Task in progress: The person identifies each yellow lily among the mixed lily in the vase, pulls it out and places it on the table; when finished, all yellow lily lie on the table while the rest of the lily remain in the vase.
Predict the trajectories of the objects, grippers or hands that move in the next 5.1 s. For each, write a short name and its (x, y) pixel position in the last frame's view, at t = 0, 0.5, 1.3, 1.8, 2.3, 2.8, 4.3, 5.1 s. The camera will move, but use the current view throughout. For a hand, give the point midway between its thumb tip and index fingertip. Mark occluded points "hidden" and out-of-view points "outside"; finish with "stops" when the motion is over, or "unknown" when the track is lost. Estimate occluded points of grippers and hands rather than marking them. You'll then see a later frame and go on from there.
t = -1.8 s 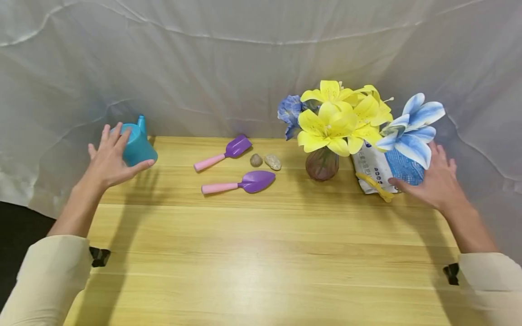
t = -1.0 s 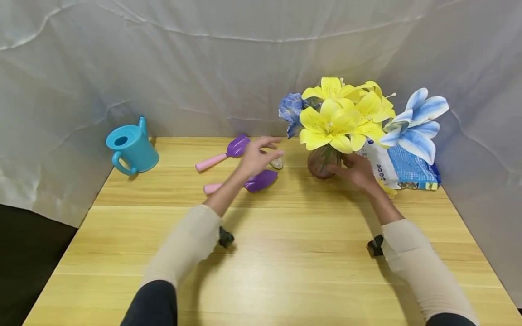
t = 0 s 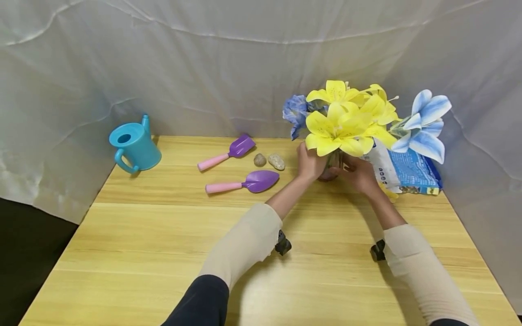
yellow lily: (335, 134) (326, 131) (325, 111) (271, 105) (188, 187) (166, 205) stops
yellow lily: (373, 120) (373, 120) (373, 120) (373, 120) (373, 120) (373, 120) (373, 120) (358, 120)
left hand: (330, 141) (328, 137) (329, 126) (291, 142) (191, 212) (163, 227) (328, 147) (349, 135)

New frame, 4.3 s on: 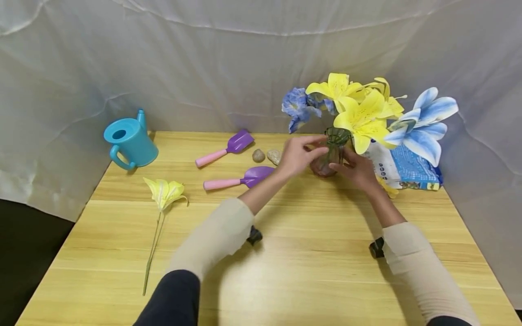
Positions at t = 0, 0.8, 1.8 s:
left hand: (328, 144) (350, 132) (347, 129)

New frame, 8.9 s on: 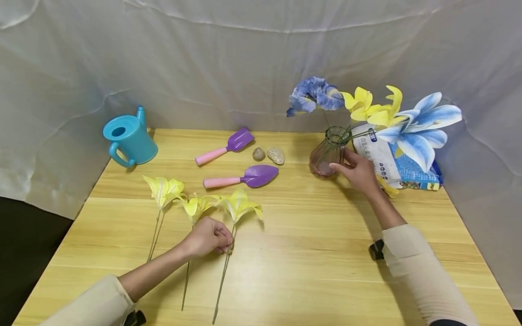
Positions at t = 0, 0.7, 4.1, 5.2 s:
yellow lily: (238, 214) (227, 206) hidden (213, 202)
yellow lily: (360, 104) (360, 104) (326, 87) (249, 186)
left hand: (232, 241) (223, 235) (332, 103) (246, 212)

